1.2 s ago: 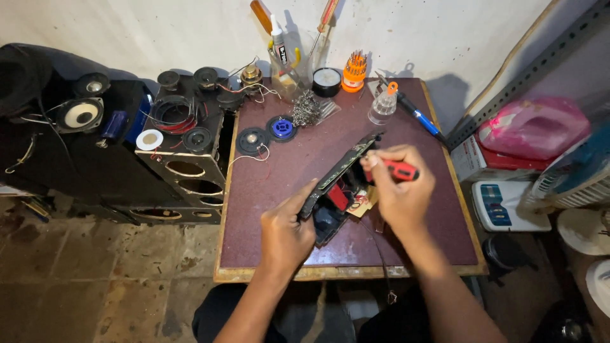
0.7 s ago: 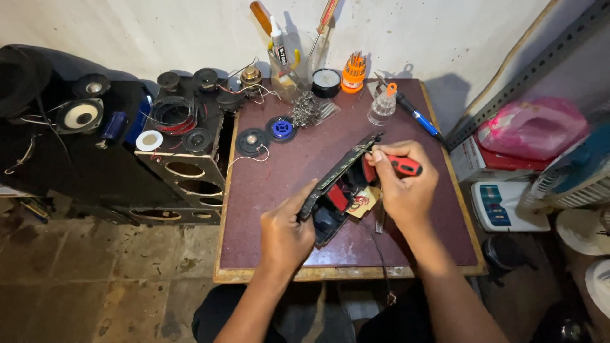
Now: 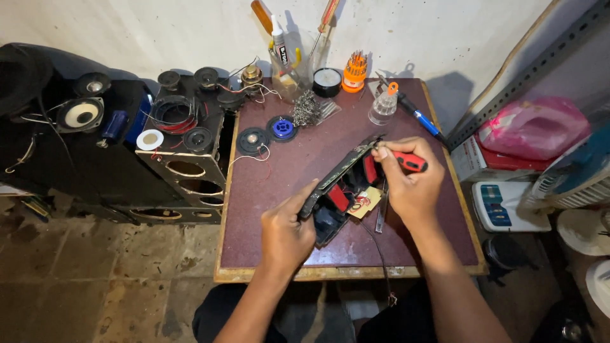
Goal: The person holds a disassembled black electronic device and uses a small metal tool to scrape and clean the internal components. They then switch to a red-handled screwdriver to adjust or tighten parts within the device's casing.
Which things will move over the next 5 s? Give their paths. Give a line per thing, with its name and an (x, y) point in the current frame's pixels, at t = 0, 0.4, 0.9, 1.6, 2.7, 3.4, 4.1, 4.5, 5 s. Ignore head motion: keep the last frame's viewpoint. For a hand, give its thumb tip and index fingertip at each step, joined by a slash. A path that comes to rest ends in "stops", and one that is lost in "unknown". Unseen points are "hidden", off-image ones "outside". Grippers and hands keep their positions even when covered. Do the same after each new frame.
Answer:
red-handled screwdriver: (401, 158) (382, 182) (376, 186) (378, 189) (369, 199) (367, 196) (374, 198) (385, 188) (369, 196)
right hand: (384, 147)/(386, 149) (361, 170)/(367, 173) (355, 175)/(361, 178) (358, 176)/(360, 179) (350, 182)/(355, 188) (345, 183)/(351, 189) (349, 185)/(353, 189) (365, 174)/(369, 176) (348, 182)/(355, 184)

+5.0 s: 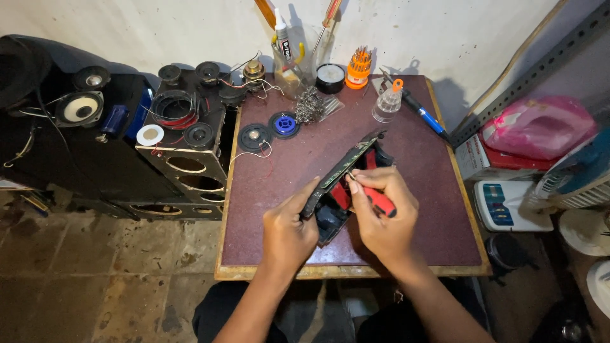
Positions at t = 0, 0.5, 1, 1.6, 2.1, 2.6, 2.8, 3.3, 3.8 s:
red-handled screwdriver: (373, 195) (355, 212) (380, 189) (358, 207) (385, 186) (415, 184) (413, 181) (403, 182) (401, 183)
left hand: (307, 204)/(321, 180) (307, 202)/(320, 180) (307, 203)/(320, 181) (305, 202)/(319, 179) (303, 204)/(315, 180) (300, 201)/(307, 182) (301, 200)/(309, 180) (292, 217)/(309, 179) (287, 220)/(305, 178)
right hand: (351, 180)/(358, 183) (333, 197)/(337, 199) (360, 174)/(365, 176) (334, 196)/(340, 198) (368, 181)/(367, 181) (404, 188)/(402, 173) (408, 185)/(404, 181) (396, 185)/(400, 176) (388, 189)/(396, 181)

